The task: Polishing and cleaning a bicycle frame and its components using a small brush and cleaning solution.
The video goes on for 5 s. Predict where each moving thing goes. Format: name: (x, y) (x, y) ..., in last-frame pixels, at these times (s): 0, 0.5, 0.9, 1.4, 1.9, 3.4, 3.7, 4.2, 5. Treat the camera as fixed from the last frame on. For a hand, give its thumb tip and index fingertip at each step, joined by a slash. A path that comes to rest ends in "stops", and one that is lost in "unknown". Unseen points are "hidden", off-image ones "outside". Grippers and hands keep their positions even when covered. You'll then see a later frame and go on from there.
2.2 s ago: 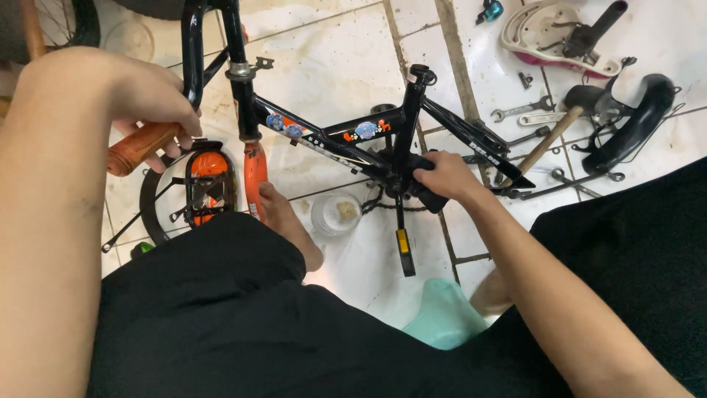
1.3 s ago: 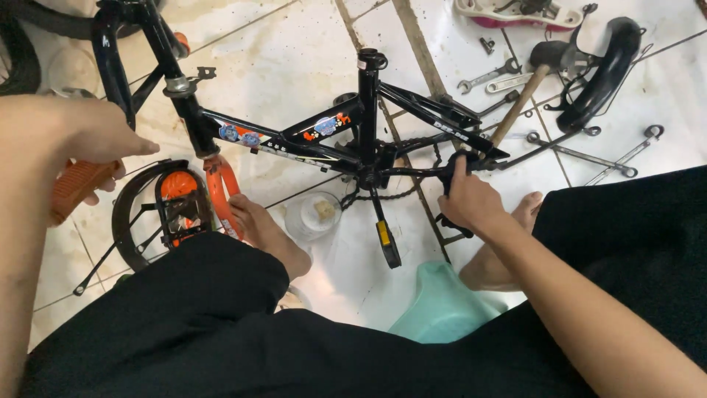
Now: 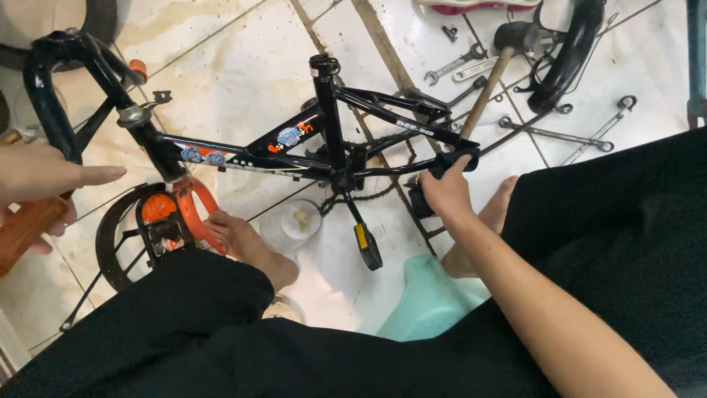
black polishing cloth: (433, 180) (443, 150) (402, 137) (336, 133) (381, 101) (452, 128) (447, 126) (414, 90) (381, 168)
left hand: (116, 170)/(72, 220) (115, 170)/(72, 221) (91, 171)/(49, 225) (85, 183)/(54, 236) (89, 176)/(74, 213) (92, 181)/(73, 207) (96, 176)/(74, 201) (97, 174)/(74, 204) (91, 176)/(57, 213)
right hand: (430, 175)/(474, 160) (426, 173)/(461, 129) (394, 162)/(414, 106) (345, 159)/(340, 99) (410, 110)/(372, 92) (482, 132)/(438, 124) (470, 133)/(436, 119) (424, 104)/(419, 91) (376, 175)/(371, 151)

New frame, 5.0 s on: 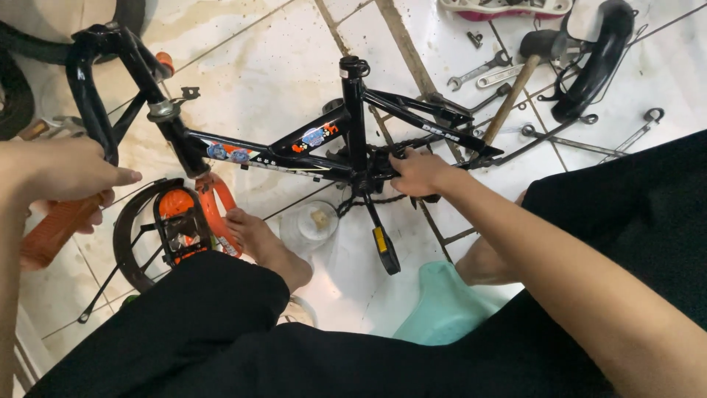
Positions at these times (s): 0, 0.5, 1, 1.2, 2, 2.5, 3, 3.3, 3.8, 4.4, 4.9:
black child's bicycle frame with orange fork and grips: (276, 155) (275, 153) (274, 154) (272, 157) (275, 154) (273, 155) (272, 157) (268, 160) (260, 165) (259, 168) (255, 164)
black polishing cloth: (407, 172) (437, 180) (419, 162) (434, 185) (428, 184) (426, 185) (428, 188) (417, 188) (422, 191) (391, 170) (377, 173)
right hand: (402, 179)/(396, 156) (432, 160)/(430, 147) (414, 162)/(411, 152) (421, 160)/(431, 166) (413, 161)/(430, 144) (417, 159)/(427, 157) (412, 163)/(429, 164) (401, 163)/(415, 147) (401, 168)/(403, 150) (402, 184)/(410, 172) (381, 196)/(368, 159)

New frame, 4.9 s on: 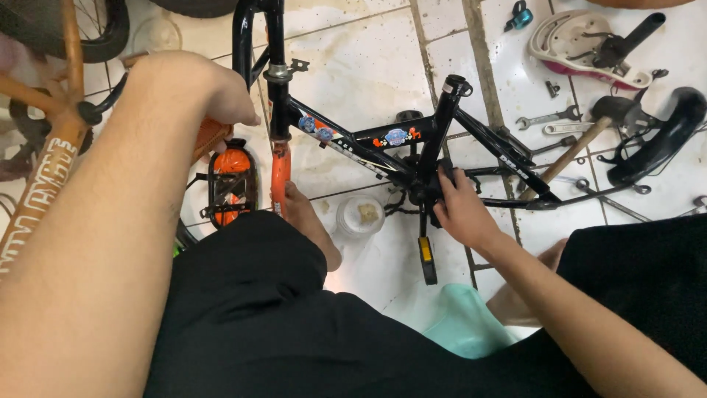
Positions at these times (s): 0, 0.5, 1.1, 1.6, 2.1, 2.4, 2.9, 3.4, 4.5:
black child's bicycle frame with orange fork and grips: (358, 144) (355, 144) (339, 146) (339, 131) (331, 136) (336, 139) stops
black polishing cloth: (442, 185) (426, 191) (362, 156) (295, 109) (293, 33) (309, 61) (294, 54) (318, 24) (291, 55)
left hand: (249, 118)/(220, 137) (228, 156)/(201, 165) (235, 152)/(216, 160) (237, 147)/(220, 152) (231, 141)/(217, 151) (243, 143)/(230, 148) (236, 138)/(227, 149) (245, 149)/(230, 157) (250, 159)/(232, 165)
right hand: (440, 207)/(437, 170) (433, 209)/(421, 183) (372, 173)/(352, 156) (315, 127)/(301, 110) (313, 63)/(287, 39) (305, 48)/(282, 29) (320, 54)/(298, 43) (335, 47)/(290, 5) (296, 71)/(262, 6)

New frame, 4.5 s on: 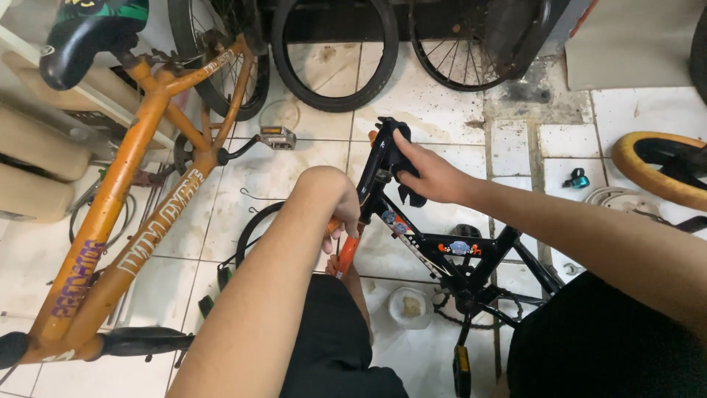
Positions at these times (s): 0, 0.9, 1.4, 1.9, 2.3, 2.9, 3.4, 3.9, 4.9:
black polishing cloth: (403, 164) (388, 176) (382, 169) (379, 175) (382, 179) (386, 171) (407, 174) (418, 172) (376, 192)
left hand: (348, 232)/(337, 236) (355, 234)/(334, 238) (349, 229)/(332, 234) (342, 227)/(329, 229) (328, 210)/(316, 214) (288, 132)/(288, 129) (314, 122)/(296, 124) (314, 121)/(305, 123) (335, 262)/(321, 235)
right hand: (402, 175)/(394, 127) (408, 183)/(368, 154) (399, 180)/(372, 138) (395, 196)/(368, 147) (395, 195)/(366, 147) (393, 192)/(378, 137) (403, 180)/(397, 127) (411, 179)/(406, 128) (392, 218)/(358, 173)

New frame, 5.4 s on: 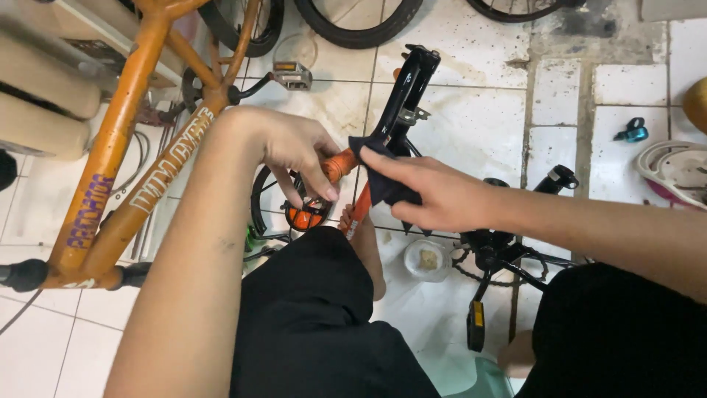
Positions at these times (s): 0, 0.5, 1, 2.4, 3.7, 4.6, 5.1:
black child's bicycle frame with orange fork and grips: (447, 182) (446, 180) (439, 192) (433, 199) (430, 204) (422, 207) (412, 203)
black polishing cloth: (383, 177) (391, 167) (360, 190) (391, 201) (382, 193) (369, 207) (373, 185)
left hand: (335, 202)/(333, 178) (321, 191)/(321, 186) (319, 193)/(322, 187) (316, 203)/(330, 176) (321, 210)/(317, 199) (365, 196)/(315, 197) (371, 169)/(326, 196)
right hand: (403, 210)/(362, 153) (397, 198)/(363, 140) (382, 220)/(344, 158) (392, 220)/(376, 158) (388, 220)/(370, 158) (377, 234)/(356, 176) (380, 219)/(359, 178)

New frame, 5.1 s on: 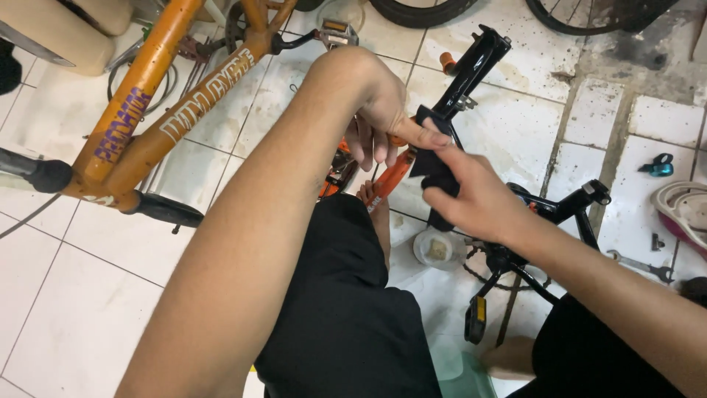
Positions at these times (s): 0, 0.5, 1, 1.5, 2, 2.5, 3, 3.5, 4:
black child's bicycle frame with orange fork and grips: (475, 186) (467, 193) (474, 189) (475, 194) (479, 194) (481, 196) (493, 185) stops
black polishing cloth: (433, 161) (440, 173) (440, 164) (445, 164) (417, 163) (424, 163) (450, 154) (440, 172) (441, 172)
left hand: (445, 141)/(380, 163) (425, 80)/(385, 144) (384, 140)/(399, 132) (379, 147)/(396, 140) (378, 147)/(397, 141) (384, 139)/(401, 138) (407, 114)/(402, 137) (415, 119)/(400, 139) (418, 117)/(400, 139)
right hand: (433, 197)/(419, 152) (437, 192)/(429, 127) (443, 195)/(428, 127) (446, 195)/(431, 128) (428, 201)/(415, 139) (434, 198)/(417, 136) (444, 193)/(443, 126) (437, 201)/(440, 135) (436, 204)/(442, 142)

